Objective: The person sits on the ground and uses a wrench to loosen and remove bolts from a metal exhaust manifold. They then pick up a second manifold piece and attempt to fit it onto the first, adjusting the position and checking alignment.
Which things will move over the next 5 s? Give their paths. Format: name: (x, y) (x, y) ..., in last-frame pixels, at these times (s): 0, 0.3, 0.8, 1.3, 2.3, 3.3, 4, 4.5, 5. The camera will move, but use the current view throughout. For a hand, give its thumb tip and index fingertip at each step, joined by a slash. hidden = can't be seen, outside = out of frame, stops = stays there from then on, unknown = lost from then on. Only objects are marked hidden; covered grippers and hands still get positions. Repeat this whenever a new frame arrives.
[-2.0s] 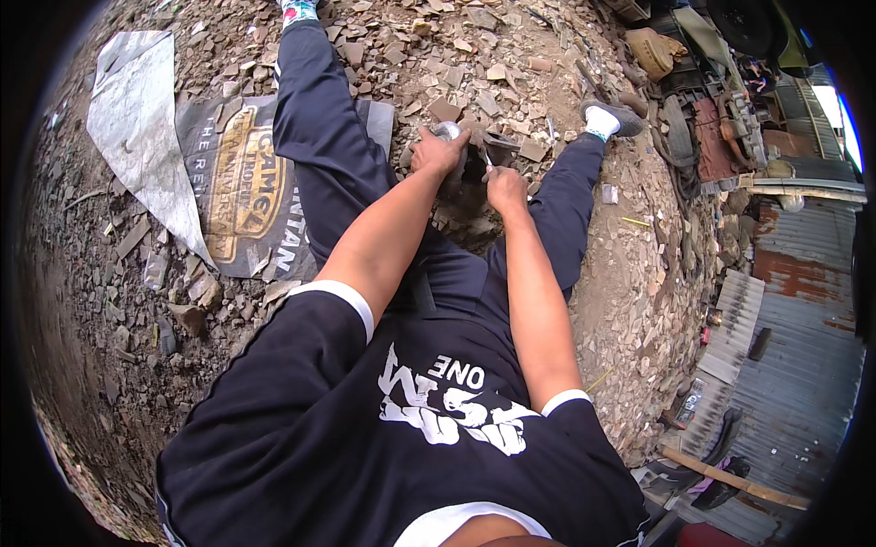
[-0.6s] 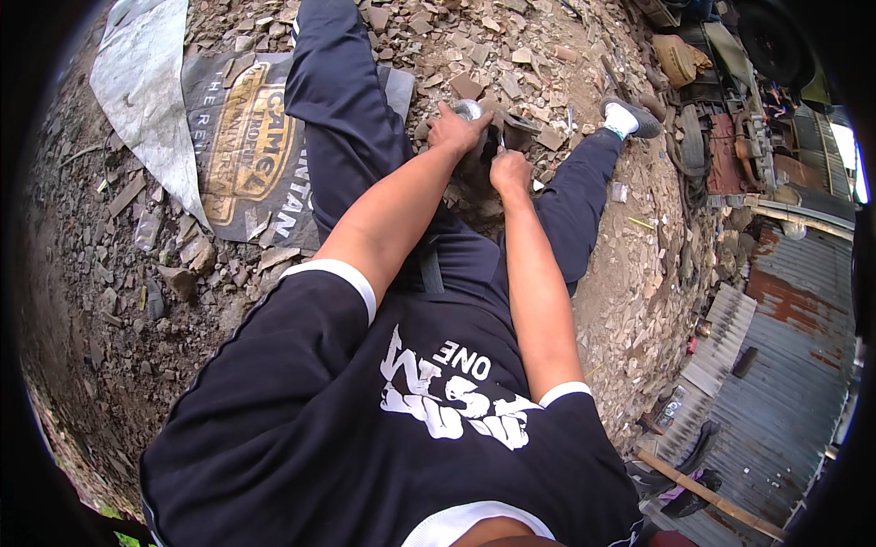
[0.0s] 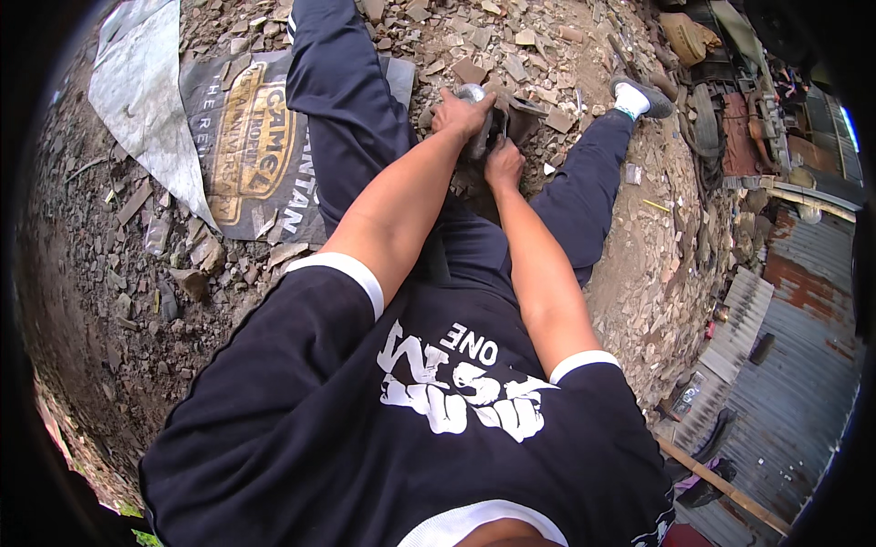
turbocharger: (490, 115) (496, 113) (473, 122) (492, 95) (501, 85) (511, 89) stops
small steel wrench: (505, 129) (507, 130) hidden hidden (552, 85) (666, 69) (575, 50) (595, 147) (600, 282)
left hand: (496, 98)/(436, 92) (498, 98)/(441, 94) (477, 121)/(443, 131) (491, 96)/(455, 80) (504, 50)/(490, 52) (499, 68)/(478, 51) (517, 41)/(508, 39) (550, 24)/(540, 23) (319, 151)/(291, 167)
right hand: (500, 134)/(497, 144) (502, 140)/(500, 150) (639, 123)/(629, 125) unknown

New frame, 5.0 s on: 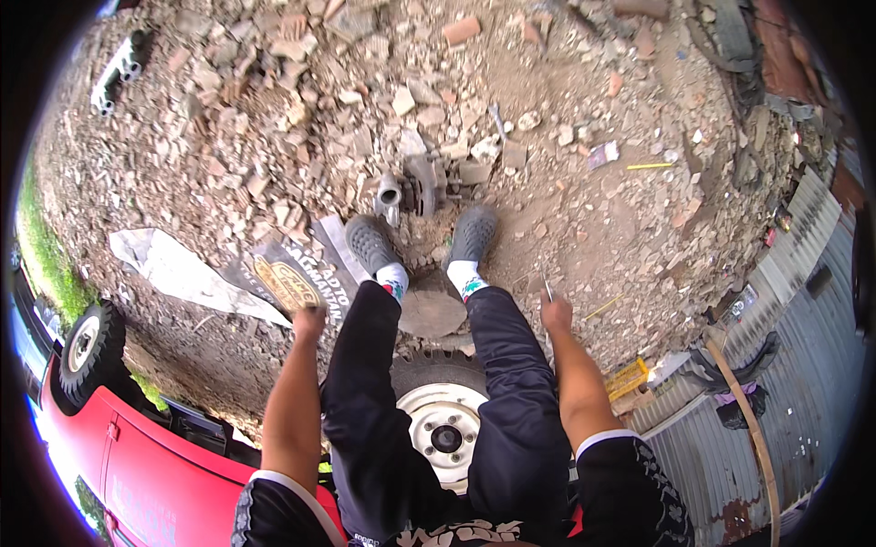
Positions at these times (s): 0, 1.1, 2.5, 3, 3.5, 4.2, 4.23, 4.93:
turbocharger: (412, 189) (412, 189) (416, 184) (421, 180) (566, 225) hidden hidden hidden
small steel wrench: (549, 289) (574, 441) (477, 174) (458, 178) (657, 265) hidden hidden hidden
left hand: (331, 294)/(325, 298) (194, 371)/(208, 343) (381, 170)/(366, 186) (408, 177)/(387, 176) (534, 192)/(464, 154) unknown
right hand: (548, 280)/(553, 291) (585, 441)/(558, 432) (456, 173)/(469, 188) (461, 177)/(467, 188) (661, 282)/(640, 298) unknown

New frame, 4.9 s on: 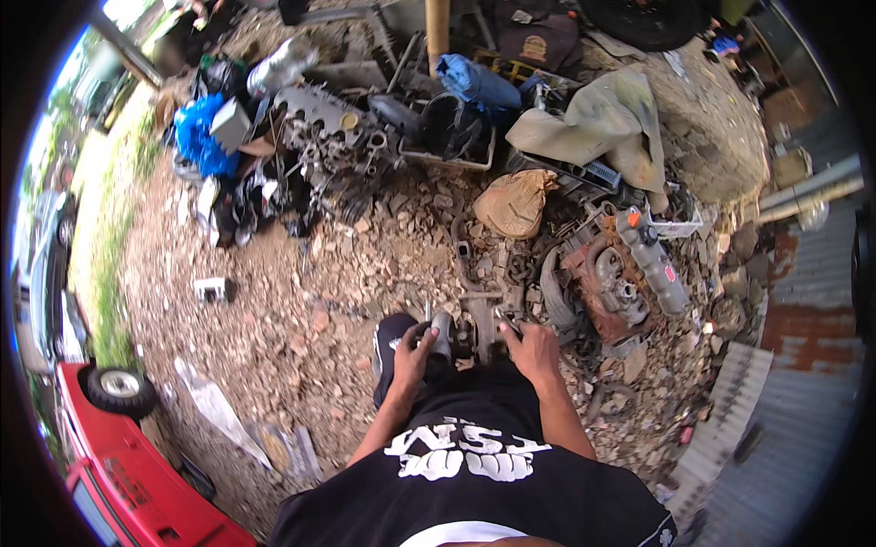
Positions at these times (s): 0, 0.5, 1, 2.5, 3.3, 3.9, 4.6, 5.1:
turbocharger: (469, 335) (461, 249) (401, 229) (456, 261) (422, 277) (428, 273) stops
small steel wrench: (509, 325) (494, 224) (406, 191) (441, 246) (410, 256) (419, 252) (416, 253) (429, 255)
left hand: (433, 332)/(430, 326) (429, 259)/(428, 264) (391, 263)/(392, 266) (459, 278)/(467, 282) (422, 272)/(424, 283) (434, 283)/(430, 290) (475, 279)/(470, 294) (456, 271)/(451, 286)
right hand: (504, 326)/(520, 338) (489, 229)/(502, 228) (408, 191)/(419, 188) (443, 246)/(441, 239) (420, 254)/(411, 253) (422, 244)/(415, 247) (412, 242)/(412, 244) (426, 247)/(422, 252)

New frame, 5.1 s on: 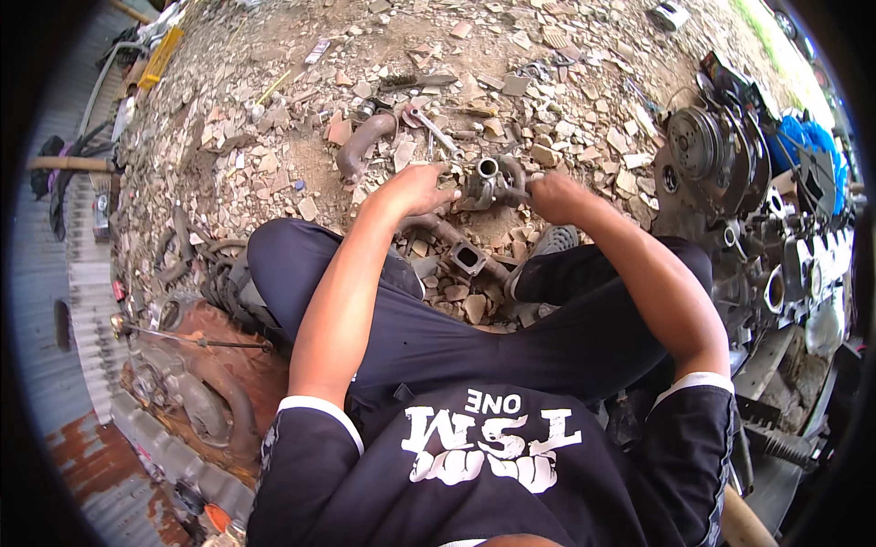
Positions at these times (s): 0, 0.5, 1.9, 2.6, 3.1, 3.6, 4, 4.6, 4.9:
turbocharger: (493, 185) (493, 185) (500, 184) (452, 166) (459, 174) (441, 167) (423, 167) (407, 179) (393, 162)
small steel wrench: (520, 193) (502, 201) (547, 179) (447, 152) (473, 163) (456, 156) (441, 151) (417, 143) (444, 134)
left hand: (453, 197)/(439, 172) (439, 205)/(425, 179) (431, 203)/(416, 191) (422, 191)/(412, 185) (432, 193)/(422, 187) (401, 203)/(399, 195) (385, 209)/(382, 204) (390, 198)/(389, 194) (389, 194)/(389, 190)
right hand: (538, 198)/(535, 189) (521, 201)/(527, 202) (535, 185)/(547, 200) (441, 160)/(452, 156) (472, 172)/(479, 159) (443, 145)/(448, 150) (408, 166)/(411, 169) (419, 159)/(418, 151) (445, 145)/(453, 138)

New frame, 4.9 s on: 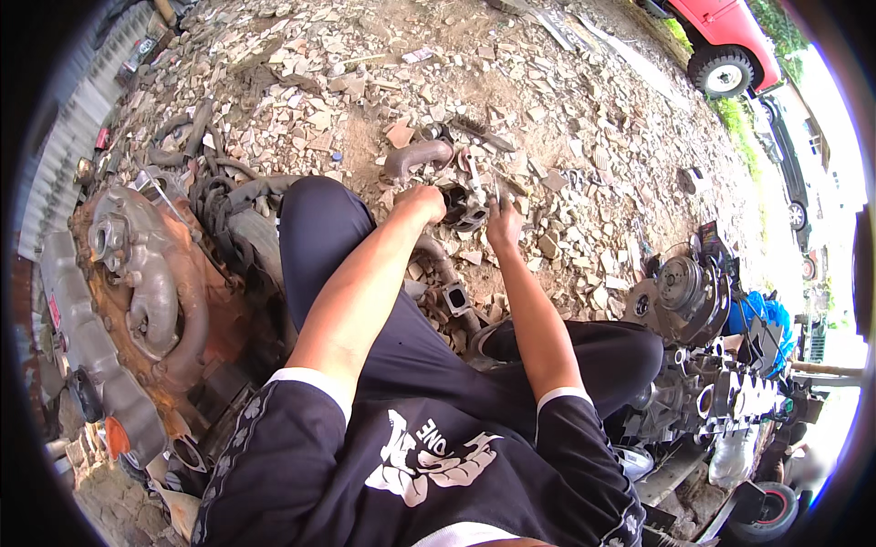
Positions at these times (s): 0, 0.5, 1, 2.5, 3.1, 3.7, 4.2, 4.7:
turbocharger: (463, 206) (463, 206) (463, 206) (463, 206) (463, 206) (463, 206) (449, 191) (436, 177)
small steel wrench: (497, 191) (497, 214) (496, 232) (491, 237) (491, 237) (491, 237) (491, 237) hidden
exhaust manifold with square flange: (453, 293) (453, 293) (453, 293) (453, 293) (450, 275) (456, 298) stops
left hand: (430, 213)/(428, 209) (435, 228)/(432, 222) (436, 229)/(435, 225) (446, 156)/(460, 146) (422, 138)/(422, 128) (454, 126)/(446, 121) (454, 122)/(443, 125) (398, 75)/(400, 78)
right hand: (492, 200)/(498, 198) (492, 264)/(499, 269) (490, 245)/(500, 238) (574, 260)/(564, 241) (440, 274)/(457, 273) (469, 294)/(471, 293) (451, 305)/(469, 286) (439, 199)/(458, 180)

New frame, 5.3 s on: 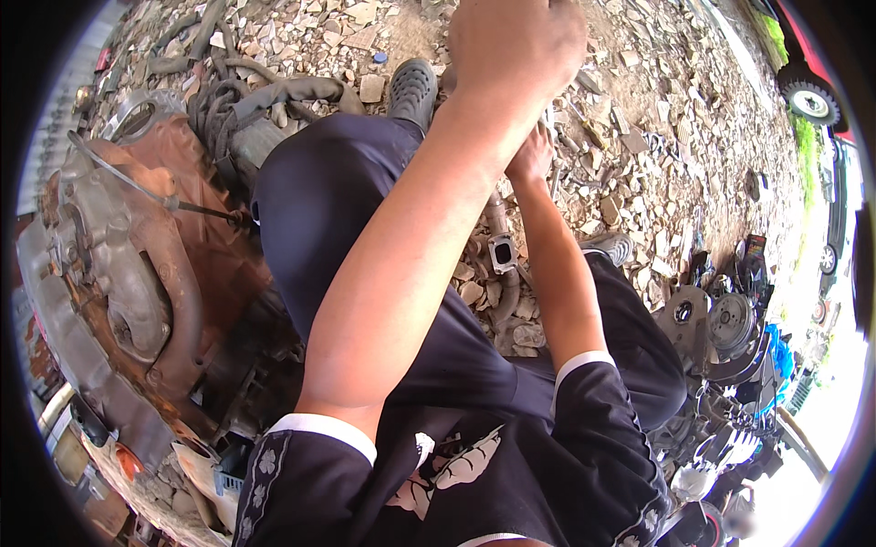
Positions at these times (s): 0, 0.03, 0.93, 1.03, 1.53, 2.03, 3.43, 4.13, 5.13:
turbocharger: hidden hidden (526, 132) (526, 130) (527, 133) (549, 131) (577, 167) (592, 182) (592, 182)
rusty exhaust elbow pipe: (484, 76) (484, 76) (484, 76) (484, 76) (484, 76) (501, 70) (474, 122) (537, 198) (598, 247)
left hand: outside outside (579, 16)/(586, 20) (572, 7)/(576, 13) (498, 62)/(487, 58) (483, 85)/(475, 50) (491, 112)/(485, 106) (528, 172)/(533, 170) (389, 93)/(382, 104)
right hand: (492, 134)/(512, 107) (494, 137)/(514, 111) (541, 133)/(558, 105) (544, 131)/(559, 104) (541, 140)/(553, 107) (539, 146)/(545, 113) (576, 143)/(586, 125) (517, 244)/(566, 205) (652, 246)/(628, 224)

